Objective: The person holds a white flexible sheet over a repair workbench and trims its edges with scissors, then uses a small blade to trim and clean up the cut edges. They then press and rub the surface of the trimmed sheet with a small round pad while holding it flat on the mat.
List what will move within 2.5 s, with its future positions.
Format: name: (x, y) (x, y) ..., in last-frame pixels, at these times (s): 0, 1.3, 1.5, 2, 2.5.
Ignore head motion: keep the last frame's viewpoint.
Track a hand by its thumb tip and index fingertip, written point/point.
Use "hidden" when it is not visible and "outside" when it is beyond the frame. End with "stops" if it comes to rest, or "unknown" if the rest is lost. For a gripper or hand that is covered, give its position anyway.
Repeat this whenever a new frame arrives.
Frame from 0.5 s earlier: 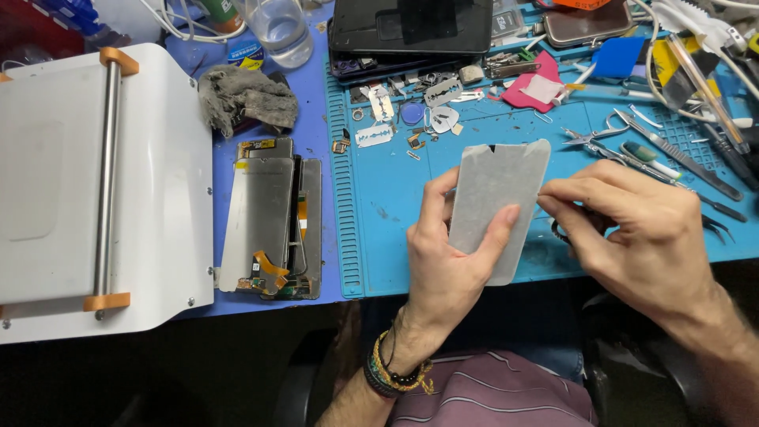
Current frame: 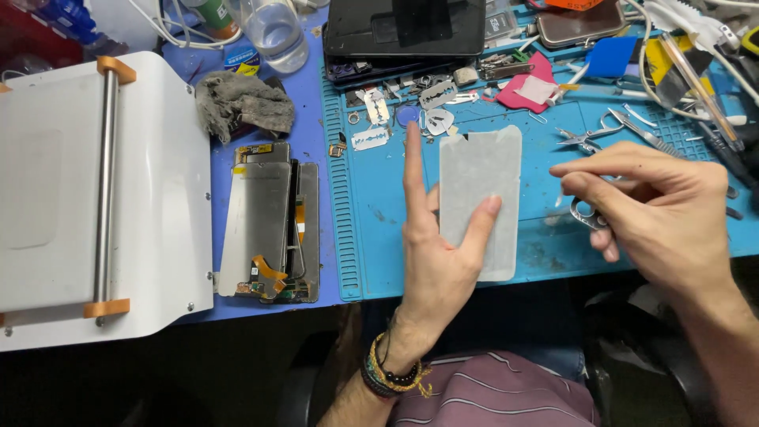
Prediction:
white flexible sheet: (480, 204) (491, 214) (483, 217) (503, 217) (516, 209)
small metal scissors: (586, 213) (606, 238) (609, 242) outside hidden
left hand: (491, 200)/(423, 131) (523, 231)/(518, 213) (522, 226)/(514, 209) (529, 224)/(529, 214) (527, 224)/(518, 218)
right hand: (564, 173)/(558, 167) (534, 229)/(519, 211) (579, 217)/(575, 208) outside outside

